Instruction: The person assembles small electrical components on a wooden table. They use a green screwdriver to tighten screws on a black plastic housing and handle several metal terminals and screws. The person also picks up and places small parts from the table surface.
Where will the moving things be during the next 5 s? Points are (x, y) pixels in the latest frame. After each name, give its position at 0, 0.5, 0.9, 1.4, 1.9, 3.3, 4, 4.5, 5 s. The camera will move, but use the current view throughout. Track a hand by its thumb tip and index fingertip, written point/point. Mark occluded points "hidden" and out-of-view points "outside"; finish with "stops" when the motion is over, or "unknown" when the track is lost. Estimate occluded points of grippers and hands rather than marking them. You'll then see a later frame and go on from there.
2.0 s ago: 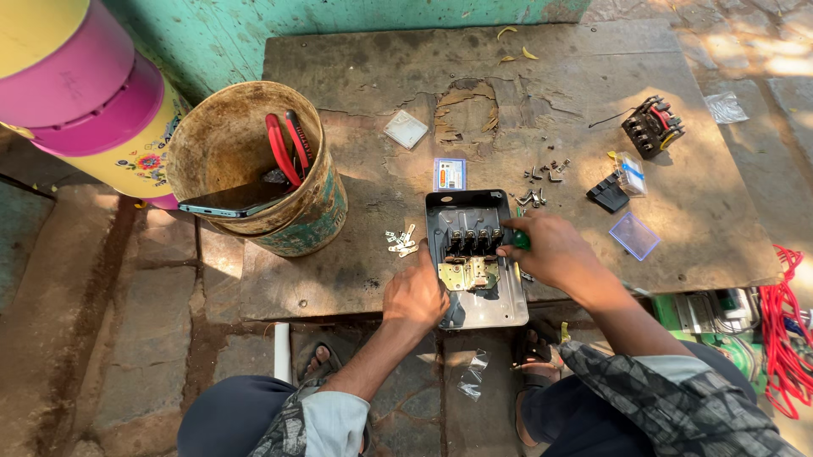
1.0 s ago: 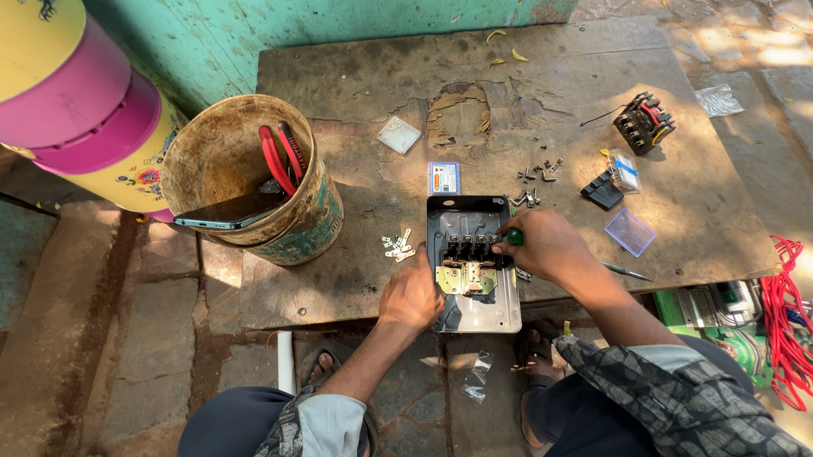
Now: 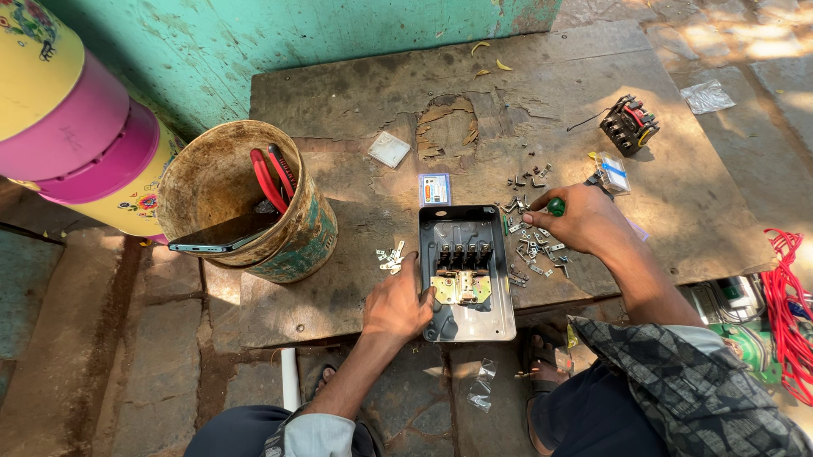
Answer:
green-handled screwdriver: (555, 207) (574, 193) (680, 175) (634, 177) (657, 176) (621, 157) (526, 245) (510, 255) (506, 265)
black switch box housing: (466, 273) (461, 270) (454, 267) (452, 269) (445, 270) (432, 270) (439, 274) (438, 260) (443, 257)
black and red relay block: (630, 126) (630, 126) (630, 126) (630, 126) (630, 126) (545, 136) (468, 225) (469, 232) (470, 231)
left hand: (433, 292)/(410, 252) (424, 294)/(409, 255) (405, 265)/(413, 236) (411, 251)/(415, 224) (392, 279)/(386, 254) (396, 239)/(390, 222) (408, 265)/(418, 237) (409, 238)/(408, 231) (408, 246)/(408, 237)
right hand: (524, 220)/(534, 211) (542, 205)/(555, 198) (650, 185)/(665, 182) (599, 187)/(627, 177) (624, 199)/(646, 175) (565, 156)/(589, 135) (484, 240)/(498, 217) (482, 247)/(492, 233) (476, 253)/(486, 240)

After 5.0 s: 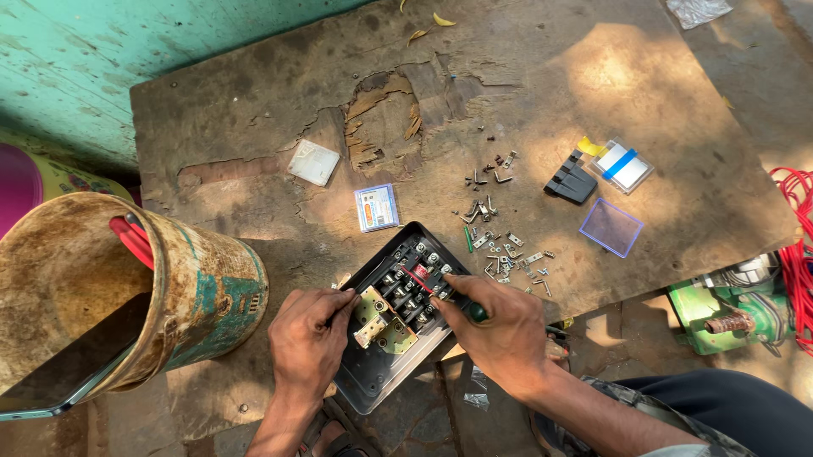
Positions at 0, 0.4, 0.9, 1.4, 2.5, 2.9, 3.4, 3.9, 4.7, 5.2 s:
green-handled screwdriver: (476, 311) (484, 319) (483, 315) (504, 254) (371, 236) (370, 235) (366, 244) (369, 233) (352, 237) (359, 237)
left hand: (353, 302)/(351, 291) (352, 304)/(348, 293) (355, 313)/(360, 301) (353, 295)/(359, 272) (384, 265)/(376, 272) (385, 264)/(378, 269) (385, 262)/(376, 245) (397, 258)/(385, 249) (390, 259)/(382, 238) (396, 259)/(385, 239)
right hand: (438, 301)/(448, 280) (441, 311)/(456, 287) (440, 319)/(450, 283) (479, 252)/(475, 237) (366, 271)/(331, 231) (364, 269)/(333, 234) (389, 273)/(388, 190) (420, 347)/(428, 241) (426, 339)/(426, 245) (426, 338)/(426, 245)

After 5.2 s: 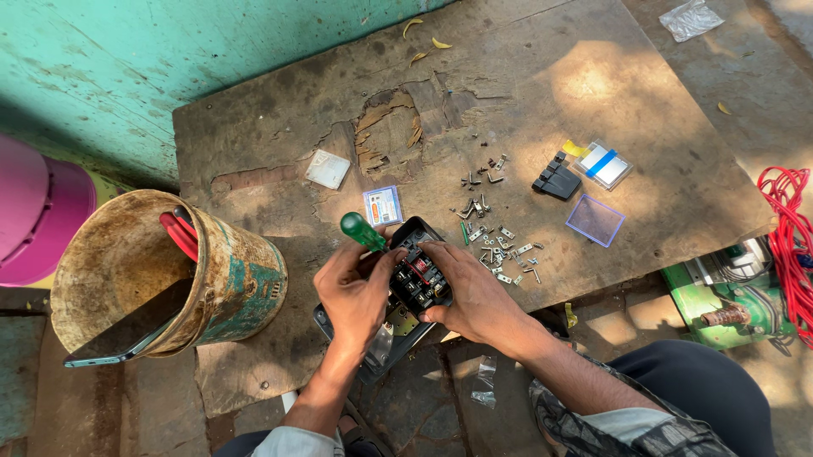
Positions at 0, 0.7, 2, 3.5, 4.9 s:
green-handled screwdriver: (362, 231) (372, 238) (352, 224) (374, 254) (381, 248)
left hand: (394, 250)/(384, 233) (393, 252)/(387, 237) (390, 247)/(386, 236) (409, 267)/(407, 245) (400, 272)/(395, 253)
right hand: (423, 324)/(423, 241) (425, 323)/(424, 242) (429, 326)/(426, 247) (428, 320)/(438, 242) (391, 266)/(395, 232)

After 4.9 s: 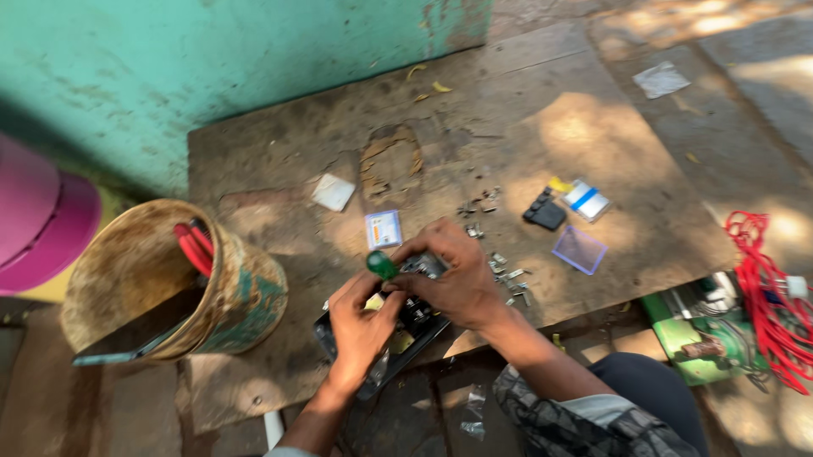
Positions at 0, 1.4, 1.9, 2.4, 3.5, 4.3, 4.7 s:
green-handled screwdriver: (381, 265) (382, 269) (381, 271) (369, 290) (378, 275) (375, 286) (380, 277)
left hand: (397, 290)/(393, 273) (398, 295)/(401, 284) (403, 293)/(403, 289) (406, 292)/(405, 276) (404, 297)/(400, 287) stops
right hand: (391, 282)/(396, 250) (391, 286)/(382, 257) (386, 289)/(383, 266) (412, 290)/(405, 235) (403, 285)/(387, 259) (396, 294)/(390, 270) (392, 294)/(388, 268)

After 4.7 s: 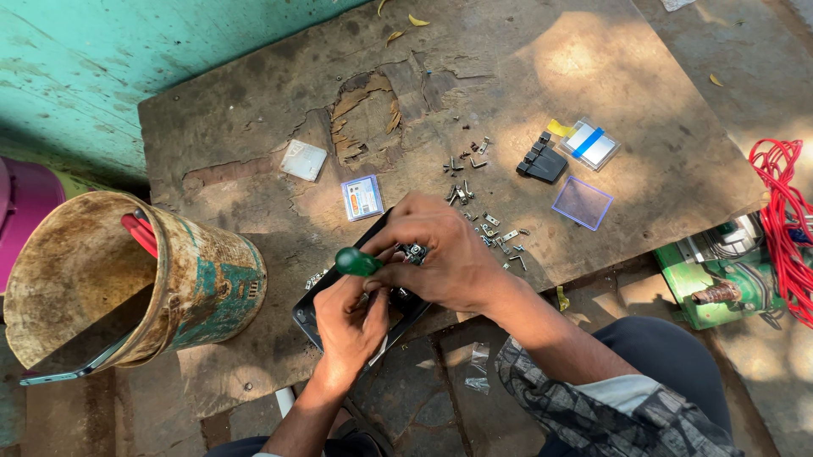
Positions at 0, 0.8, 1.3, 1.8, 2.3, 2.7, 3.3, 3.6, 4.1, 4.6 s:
green-handled screwdriver: (357, 263) (364, 263) (357, 280) (374, 287) (372, 288) (398, 282) (394, 290) (386, 298) (390, 283) (391, 287)
black switch box housing: (367, 289) (367, 289) (379, 291) (378, 295) (379, 291) (383, 289) (380, 295) stops
left hand: (378, 285)/(382, 273) (384, 284)/(383, 281) (396, 294)/(396, 277) (405, 299)/(408, 276) (405, 298)/(409, 280) (418, 298)/(420, 269) (421, 301)/(409, 287) (419, 302)/(408, 285) (413, 297)/(408, 278) (418, 302)/(412, 279)
right hand: (369, 285)/(360, 255) (376, 285)/(363, 260) (399, 290)/(378, 222) (409, 283)/(386, 227) (405, 286)/(393, 245) (418, 336)/(451, 268) (419, 325)/(447, 283) (411, 318)/(449, 291) stops

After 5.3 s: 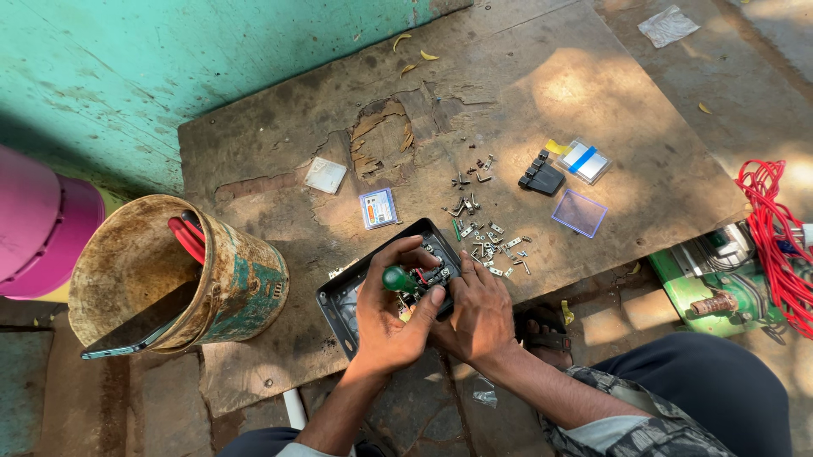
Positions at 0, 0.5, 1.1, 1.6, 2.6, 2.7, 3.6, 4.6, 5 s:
green-handled screwdriver: (399, 281) (406, 277) (401, 266) (436, 267) hidden hidden (384, 247) hidden hidden
left hand: (441, 291)/(415, 242) (394, 267)/(424, 282) (385, 257)/(417, 271) (452, 266)/(460, 267) (373, 247)/(397, 258) (374, 249)/(397, 262) (367, 243)/(395, 241) (362, 221)/(387, 238) (383, 221)/(408, 244)

